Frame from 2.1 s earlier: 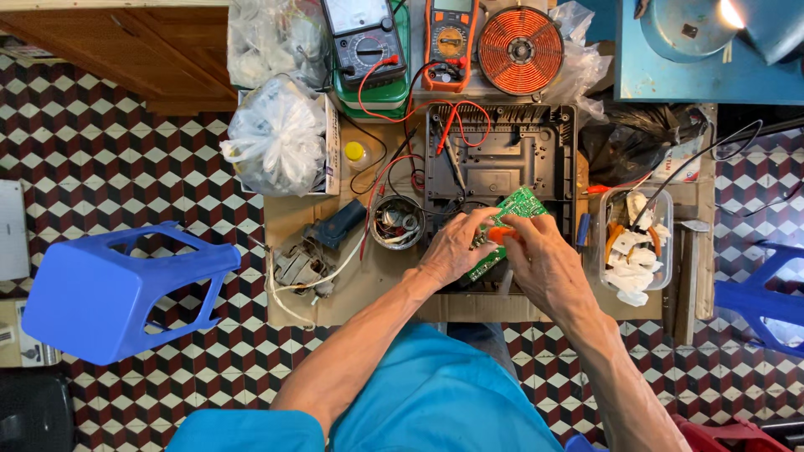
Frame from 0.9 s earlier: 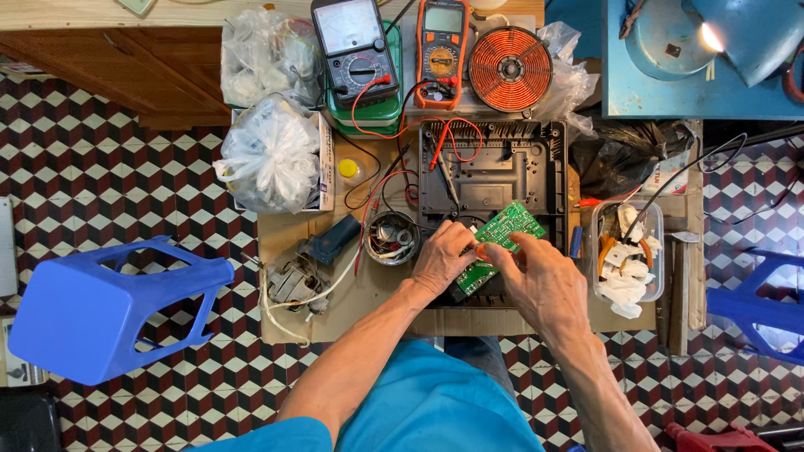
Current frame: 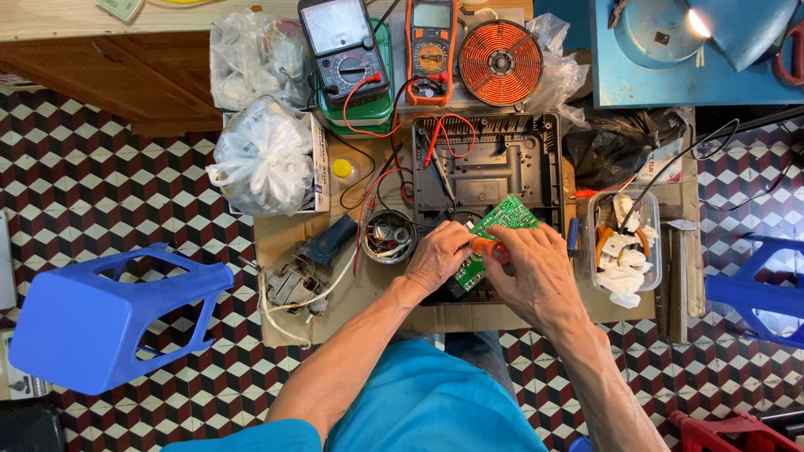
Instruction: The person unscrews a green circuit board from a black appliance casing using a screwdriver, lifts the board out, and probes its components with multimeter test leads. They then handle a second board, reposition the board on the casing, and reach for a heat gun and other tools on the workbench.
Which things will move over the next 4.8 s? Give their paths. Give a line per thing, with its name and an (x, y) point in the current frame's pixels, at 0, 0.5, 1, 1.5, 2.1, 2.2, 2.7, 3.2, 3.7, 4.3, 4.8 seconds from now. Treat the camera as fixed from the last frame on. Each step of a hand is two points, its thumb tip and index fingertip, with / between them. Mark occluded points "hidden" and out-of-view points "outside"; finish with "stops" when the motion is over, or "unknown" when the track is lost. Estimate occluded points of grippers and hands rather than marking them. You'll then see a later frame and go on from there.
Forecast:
green circuit board with heatsink: (492, 240) (494, 244) (501, 242) (505, 238) (506, 238) (507, 235) (510, 239) (510, 244) (496, 241) (494, 244) (482, 249)
orange T-handle socket wrench: (489, 249) (491, 250) (507, 248) (498, 245) (506, 230) (519, 240) (519, 250) (523, 261) (512, 264) (517, 279) (630, 318)
left hand: (473, 250)/(476, 240) (480, 252)/(469, 243) (478, 251)/(471, 244) (482, 252)/(482, 241) (485, 242)/(478, 233) (487, 242)/(479, 234) (491, 249)/(488, 241) (491, 258)/(488, 250) (449, 257)/(437, 230) (460, 246)/(457, 231) (461, 245)/(452, 232)
right hand: (486, 252)/(494, 223) (493, 251)/(503, 244) (507, 266)/(529, 251) (495, 267)/(503, 233) (499, 242)/(523, 253) (494, 235)/(523, 241) (538, 265)/(532, 221) (552, 260)/(519, 285) (519, 264)/(525, 263) (530, 282)/(526, 282) (657, 322)/(637, 317)

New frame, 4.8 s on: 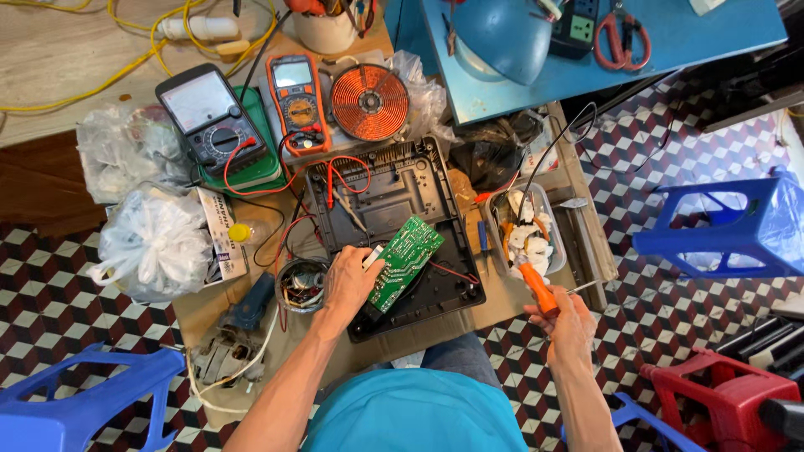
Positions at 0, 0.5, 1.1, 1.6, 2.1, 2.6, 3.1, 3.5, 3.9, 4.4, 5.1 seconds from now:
green circuit board with heatsink: (402, 262) (360, 258) (376, 248) (385, 260) (397, 274) (373, 257) (389, 255) (389, 260) (385, 261) (395, 256) (398, 255)
orange T-handle socket wrench: (539, 290) (493, 229) hidden hidden (487, 237) stops
long screwdriver with dark and orange handle: hidden hidden hidden hidden hidden (390, 189) (474, 272) (460, 292) (447, 282) (410, 268) (402, 262)
left hand: (381, 264)/(371, 254) (322, 274)/(309, 264) (340, 251)/(326, 244) (366, 257)/(355, 244) (356, 300)/(350, 287) (340, 278)/(330, 263) (368, 252)/(357, 243) (370, 255)/(364, 249) (340, 267)/(337, 259) (353, 283)/(343, 276) (367, 286)/(350, 269)
right hand: (561, 287)/(547, 287) (487, 241)/(487, 251) (325, 15)/(321, 13) outside (339, 24)/outside (435, 165)/(435, 157) (517, 282)/(518, 272) (500, 305)/(500, 289) (471, 304)/(476, 284) (426, 276)/(433, 260) (417, 266)/(424, 252)

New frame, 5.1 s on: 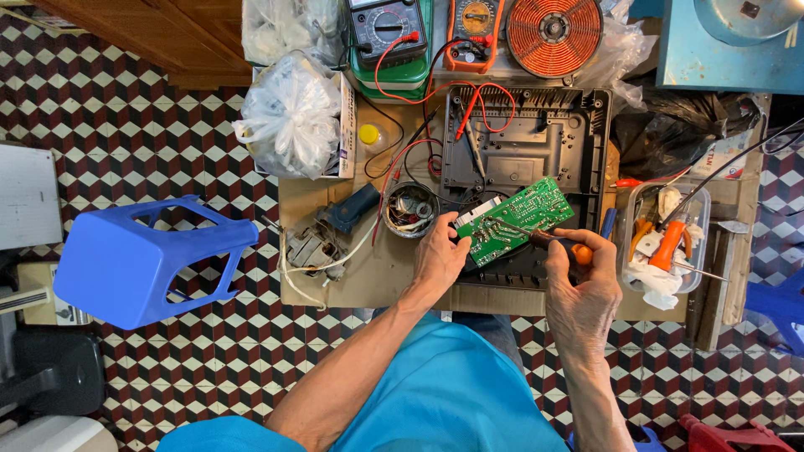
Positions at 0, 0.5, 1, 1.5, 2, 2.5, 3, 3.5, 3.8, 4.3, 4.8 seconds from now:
green circuit board with heatsink: (513, 222) (514, 224) (511, 226) (515, 228) (511, 234) (508, 236) (509, 235) (510, 234) (507, 233) (512, 233) (506, 238)
long screwdriver with dark and orange handle: (538, 236) (536, 234) (520, 220) (528, 219) (531, 224) (531, 226) (532, 231) (537, 235) (538, 242) (599, 271) (604, 325)
left hand: (469, 241)/(456, 218) (467, 239)/(457, 217) (471, 233)/(466, 208) (488, 230)/(495, 203) (488, 224)/(492, 211) (487, 226)/(495, 218) (492, 229)/(495, 220) (489, 230)/(490, 221) (488, 233)/(486, 223) (482, 228)/(478, 222) (476, 215)/(474, 215)
right hand: (555, 247)/(567, 235) (543, 244)/(558, 227) (524, 225)/(532, 201) (531, 219)/(543, 200) (537, 221)/(537, 194) (533, 224)/(538, 200) (530, 230)/(535, 206) (532, 239)/(542, 218) (533, 252)/(538, 223) (601, 301)/(611, 278) (612, 355)/(624, 345)

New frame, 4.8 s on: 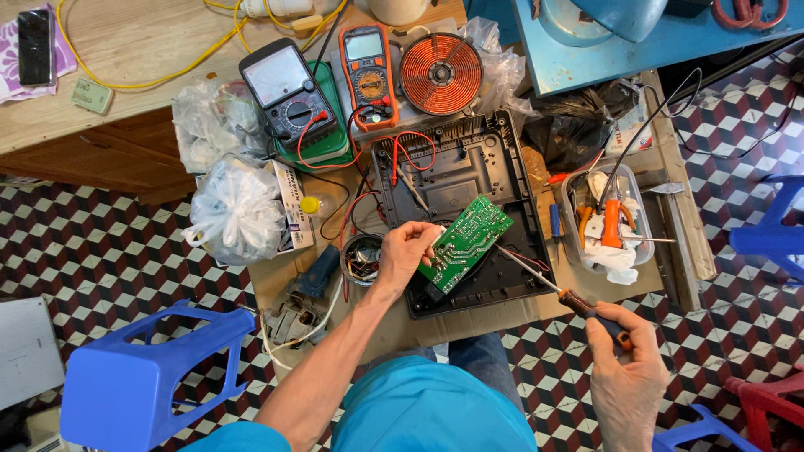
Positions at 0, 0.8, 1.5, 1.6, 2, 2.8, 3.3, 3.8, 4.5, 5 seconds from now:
green circuit board with heatsink: (465, 244) (459, 247) (459, 247) (459, 247) (462, 244) (471, 246) (484, 245) (479, 254) (472, 259) (476, 265)
long screwdriver with dark and orange handle: (565, 296) (601, 330) (552, 314) (552, 312) (619, 255) (593, 221) stops
left hand: (434, 232)/(434, 232) (483, 289)/(478, 286) (413, 306)/(412, 306) (410, 301)/(410, 298) (445, 282)/(410, 233) (413, 269)/(414, 263) (442, 271)/(451, 274) (454, 264)/(459, 269) (456, 276)/(462, 271) (460, 284)/(468, 275)
right hand: (591, 325)/(599, 311) (625, 360)/(633, 354) (585, 338)/(591, 329) (589, 336)/(595, 327) (629, 279)/(634, 270) (454, 259)/(491, 252) (464, 282)/(489, 264) (470, 286)/(481, 271) (464, 295)/(466, 279) (469, 303)/(469, 279)

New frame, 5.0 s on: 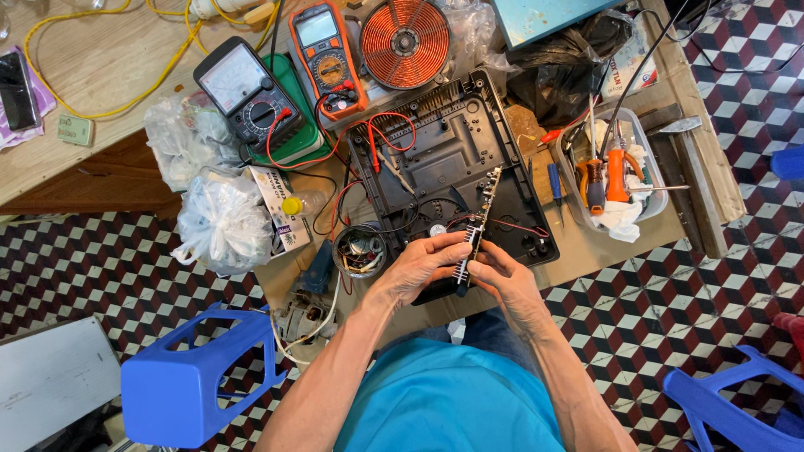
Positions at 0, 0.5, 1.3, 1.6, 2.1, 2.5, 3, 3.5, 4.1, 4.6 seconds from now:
green circuit board with heatsink: (479, 226) (499, 219) (424, 225) (422, 218) (417, 202) (423, 202) (420, 206) (421, 212) (422, 201) (419, 200)
long screwdriver with dark and orange handle: (594, 164) (594, 164) (594, 164) (576, 164) (476, 206) (425, 198) (413, 204) (431, 209) (440, 199) (445, 190)
left hand: (462, 248)/(472, 237) (477, 276)/(478, 237) (388, 239)/(409, 232) (379, 233)/(399, 224) (373, 222)/(391, 215) (381, 221)/(403, 212) (378, 224)/(401, 213) (389, 223)/(408, 210) (397, 215)/(407, 208) (395, 216)/(407, 209)
right hand: (474, 267)/(475, 241) (482, 282)/(480, 237) (586, 194)/(607, 184) (593, 191)/(600, 188) (560, 226)/(544, 203) (514, 210)/(500, 192) (509, 213)/(495, 197) (500, 214)/(492, 213) (463, 206)/(475, 213) (449, 202)/(466, 196)

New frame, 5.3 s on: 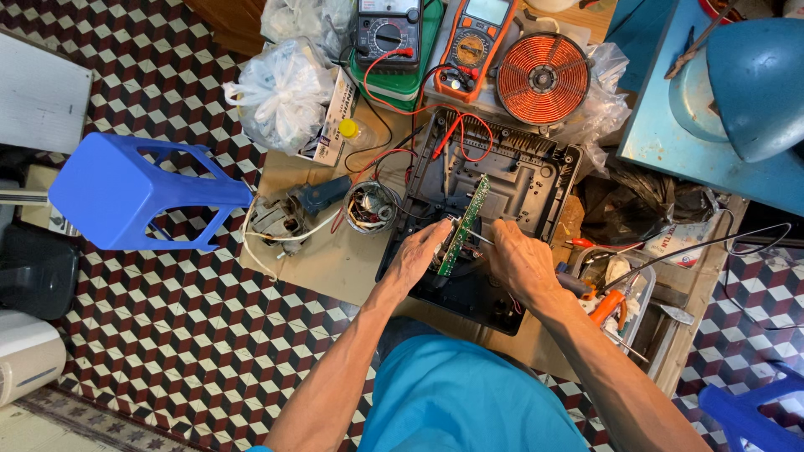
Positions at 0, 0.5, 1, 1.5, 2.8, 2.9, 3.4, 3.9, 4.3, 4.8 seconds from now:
green circuit board with heatsink: (462, 225) (463, 227) (464, 230) (466, 231) (465, 233) (465, 233) (466, 234) (468, 234) (471, 234) (475, 235)
long screwdriver with dark and orange handle: (530, 262) (531, 255) (523, 268) (525, 268) (520, 275) (520, 275) (522, 286) (522, 289) (509, 284) (504, 288)
left hand: (444, 225)/(448, 223) (447, 226)/(450, 226) (448, 228)/(451, 227) (448, 229)/(454, 230) (448, 227)/(455, 229) (446, 227)/(455, 229) (445, 229)/(456, 232) (449, 231)/(458, 233) (452, 233)/(462, 234) (459, 235)/(463, 230)
right hand: (486, 248)/(500, 242) (488, 246)/(495, 244) (481, 249)/(489, 248) (480, 245)/(488, 241) (483, 252)/(491, 244) (482, 246)/(490, 241) (472, 232)/(470, 243) (475, 237)/(475, 238) (478, 234)/(476, 241) (480, 233)/(478, 242)

